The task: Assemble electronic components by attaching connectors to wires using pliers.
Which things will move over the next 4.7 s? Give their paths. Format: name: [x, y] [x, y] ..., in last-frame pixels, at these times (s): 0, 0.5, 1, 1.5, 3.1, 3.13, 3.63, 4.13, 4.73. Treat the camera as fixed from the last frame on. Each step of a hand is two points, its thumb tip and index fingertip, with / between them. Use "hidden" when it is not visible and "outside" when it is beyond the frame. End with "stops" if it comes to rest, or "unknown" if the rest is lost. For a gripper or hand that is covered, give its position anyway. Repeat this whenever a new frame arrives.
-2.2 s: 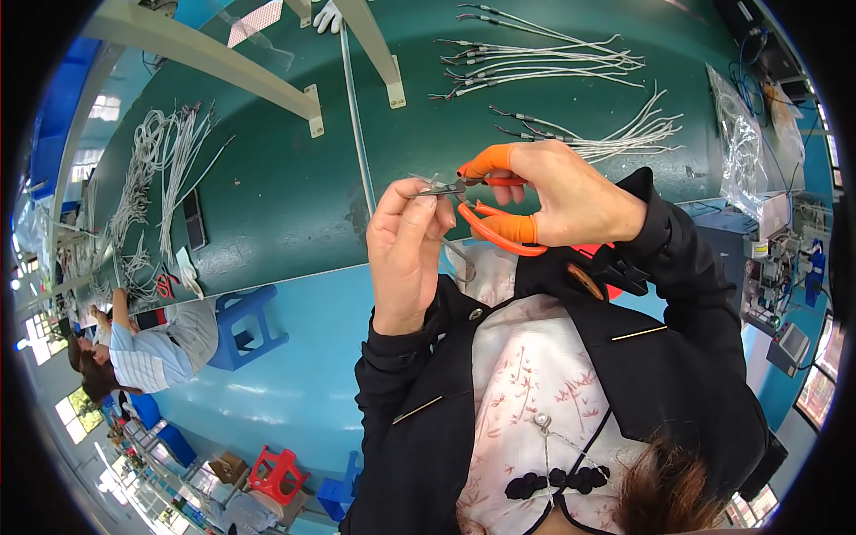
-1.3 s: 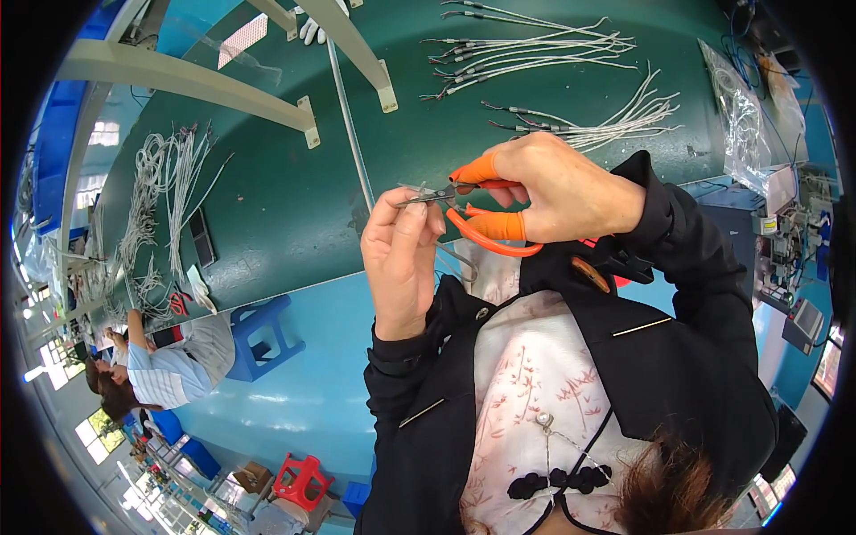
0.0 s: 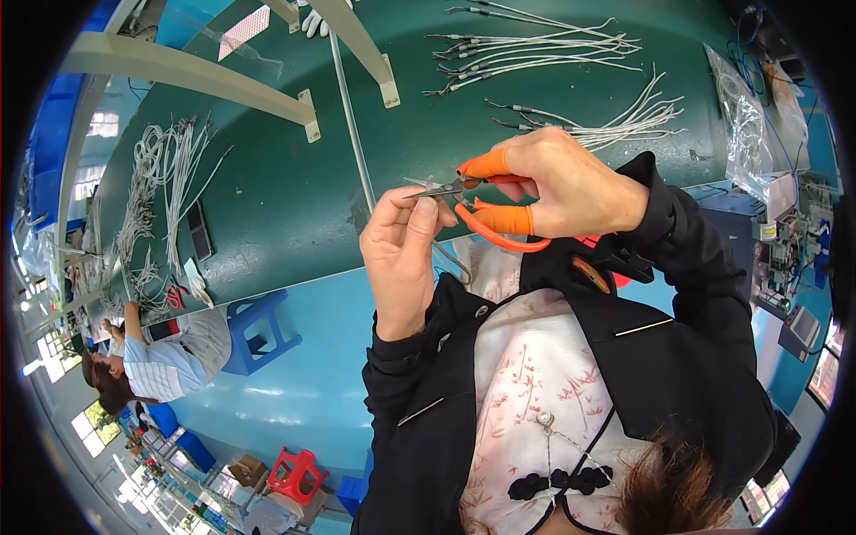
orange-handled scissors: [479, 205] [479, 203] [483, 204] [481, 200] [488, 198] [489, 198] [492, 201] stops
left hand: [427, 201]/[430, 191] [427, 202]/[434, 191] [426, 205]/[442, 198] [428, 199]/[436, 191] [433, 196]/[443, 189] [434, 196]/[444, 189] stops
right hand: [494, 214]/[475, 173] [493, 215]/[474, 171] [497, 218]/[476, 175] [493, 211]/[474, 166] [501, 210]/[482, 167] [501, 209]/[482, 167] [507, 213]/[487, 171] stops

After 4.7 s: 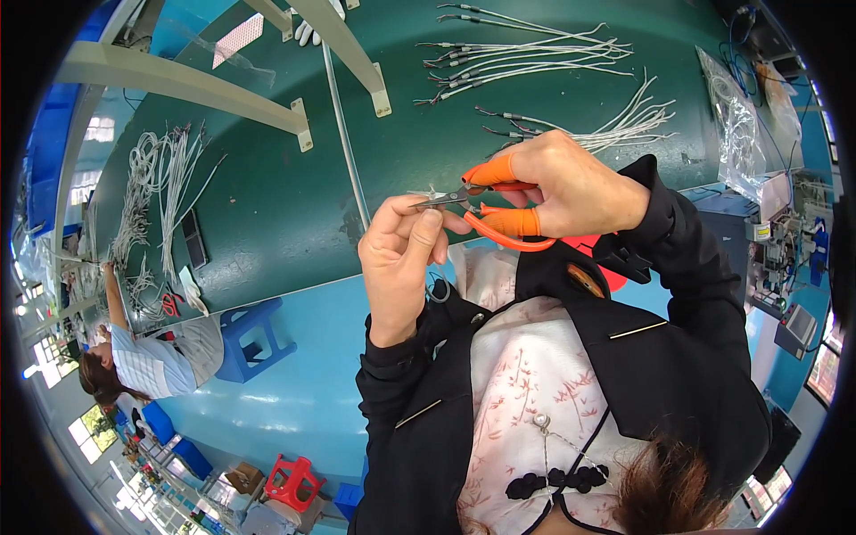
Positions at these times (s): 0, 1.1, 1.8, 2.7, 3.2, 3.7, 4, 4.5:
grey cable with connector: [432, 273] [433, 276] [442, 247] [441, 241] [447, 241] [451, 246] [453, 256] [447, 259]
left hand: [430, 213]/[438, 200] [435, 213]/[443, 207] [433, 216]/[445, 210] [427, 213]/[439, 207] [426, 210]/[439, 199] [431, 207]/[450, 206] [428, 211]/[453, 214] [430, 214]/[455, 222]

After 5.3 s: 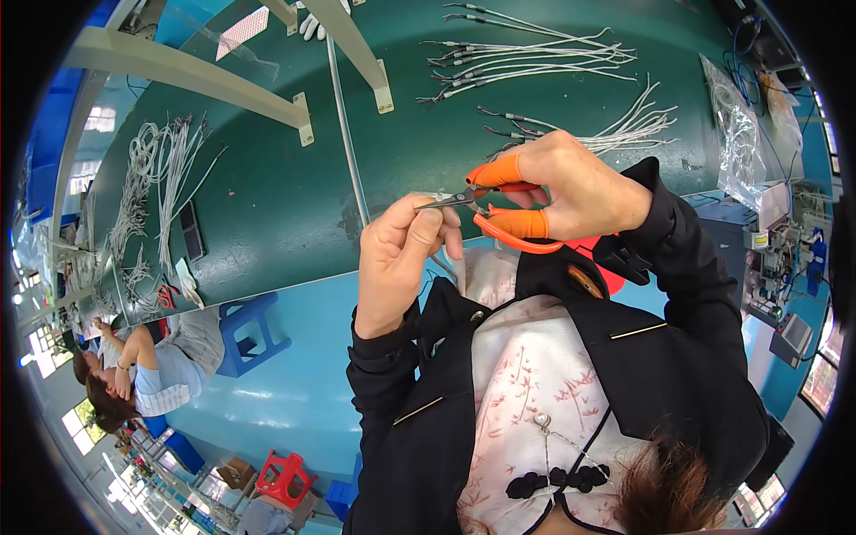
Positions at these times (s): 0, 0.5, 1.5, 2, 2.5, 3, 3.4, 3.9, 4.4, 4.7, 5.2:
orange-handled scissors: [492, 210] [497, 172] [498, 152] stops
grey cable with connector: [441, 265] [420, 261] [385, 289] [392, 298] [467, 211] [526, 186] [497, 147] [488, 173] [446, 205] [431, 213] [495, 175]
left hand: [433, 210]/[452, 218] [404, 208]/[418, 206] [472, 260]/[459, 254] [375, 289]/[353, 259] [442, 149]/[446, 133] [489, 128]/[495, 107] [482, 153]/[480, 125] [488, 189]/[480, 159] [450, 220]/[443, 195] [442, 223]/[434, 198] [504, 184]/[501, 167]
right hand: [500, 223]/[481, 183] [504, 192]/[493, 161] [489, 251]/[486, 240] [536, 247]/[536, 249] [485, 168]/[469, 147] [520, 141]/[496, 146] [509, 167]/[494, 161] [497, 195]/[490, 180] [461, 223]/[453, 207] [458, 223]/[447, 202] [516, 200]/[509, 180]

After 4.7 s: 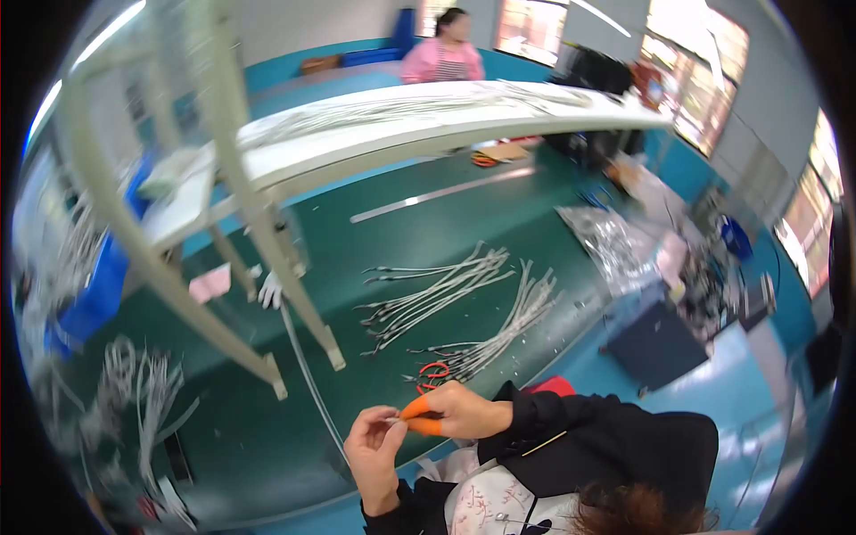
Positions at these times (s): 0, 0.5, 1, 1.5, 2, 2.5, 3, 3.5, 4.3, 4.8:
grey cable with connector: [397, 420] [430, 387] [468, 360] [475, 362] [454, 375] [449, 375] [458, 368] [506, 353] [491, 351] [484, 356]
left hand: [406, 424]/[396, 411] [438, 390]/[431, 381] [466, 364]/[463, 359] [472, 364]/[471, 364] [449, 377]/[448, 375] [444, 375]/[443, 375] [452, 370]/[450, 367] [462, 352]/[455, 339] [478, 340]/[473, 326] [472, 348]/[467, 336]
right hand: [416, 422]/[405, 412] [448, 397]/[440, 387] [481, 372]/[473, 366] [487, 373]/[481, 367] [468, 385]/[463, 376] [463, 383]/[462, 376] [469, 377]/[468, 370] [498, 324]/[490, 328] [495, 340]/[489, 345] [489, 350]/[487, 343]

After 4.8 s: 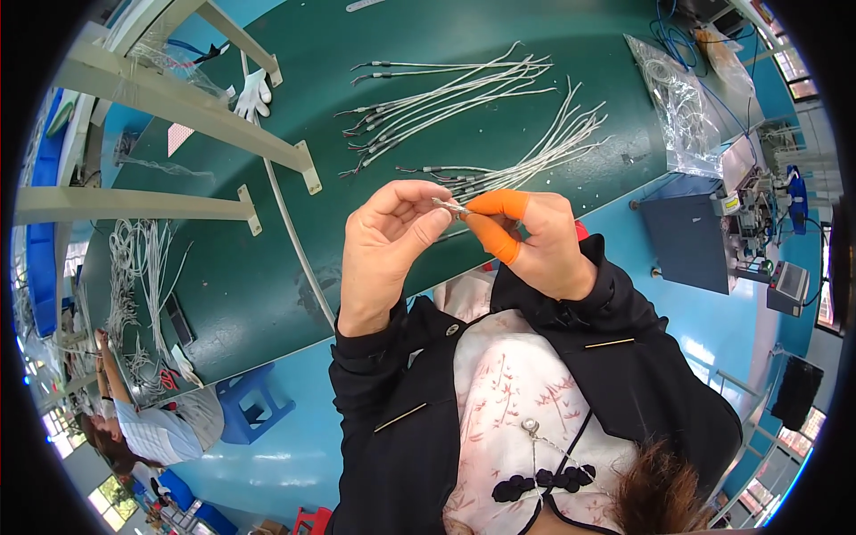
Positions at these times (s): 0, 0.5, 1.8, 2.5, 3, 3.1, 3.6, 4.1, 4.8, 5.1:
grey cable with connector: [464, 230] [459, 233] [468, 239] [485, 241] [469, 247] [469, 244] [486, 266] [487, 261] [482, 251] [467, 260]
left hand: [444, 216]/[443, 191] [440, 215]/[441, 202] [449, 211]/[447, 195] [443, 207]/[445, 200] [444, 215]/[438, 187] [447, 223]/[441, 200] [431, 226]/[442, 229] [430, 196]/[436, 183] [434, 208]/[428, 197] [435, 208]/[422, 176]
right hand: [475, 219]/[472, 208] [473, 221]/[471, 207] [473, 221]/[464, 211] [482, 203]/[462, 219] [476, 217]/[466, 222] [473, 226]/[464, 227] [470, 238]/[461, 227] [491, 205]/[473, 221] [485, 178]/[462, 192] [470, 198]/[453, 216]

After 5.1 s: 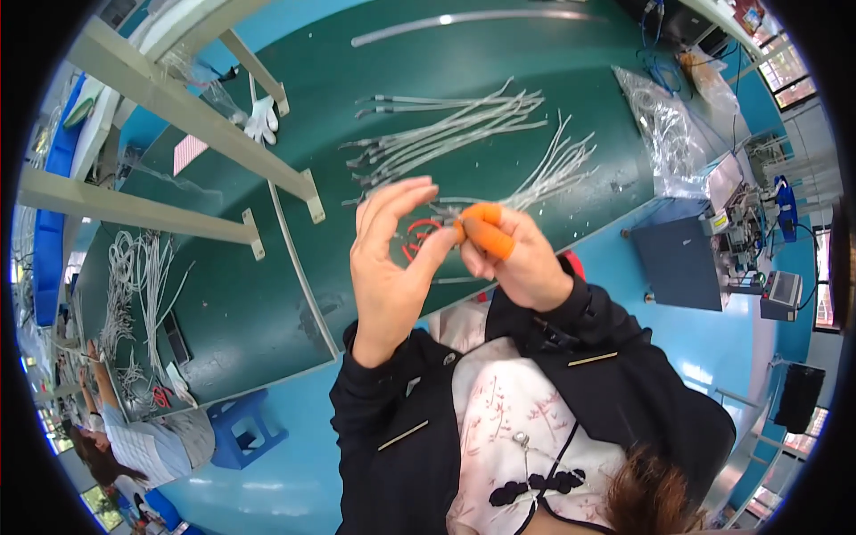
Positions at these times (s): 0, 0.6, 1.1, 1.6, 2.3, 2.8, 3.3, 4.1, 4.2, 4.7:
grey cable with connector: [471, 278] [480, 279] [477, 278] [453, 270] [457, 277] [492, 262] [467, 253] [439, 221] [440, 215] [478, 244]
right hand: [474, 222]/[458, 238] [462, 227]/[447, 242] [470, 229]/[457, 240] [453, 228]/[441, 241] [449, 229]/[436, 242] [481, 196]/[465, 212] [479, 220]/[465, 230] [453, 225]/[437, 232] [451, 222]/[436, 231] [480, 188]/[461, 201]

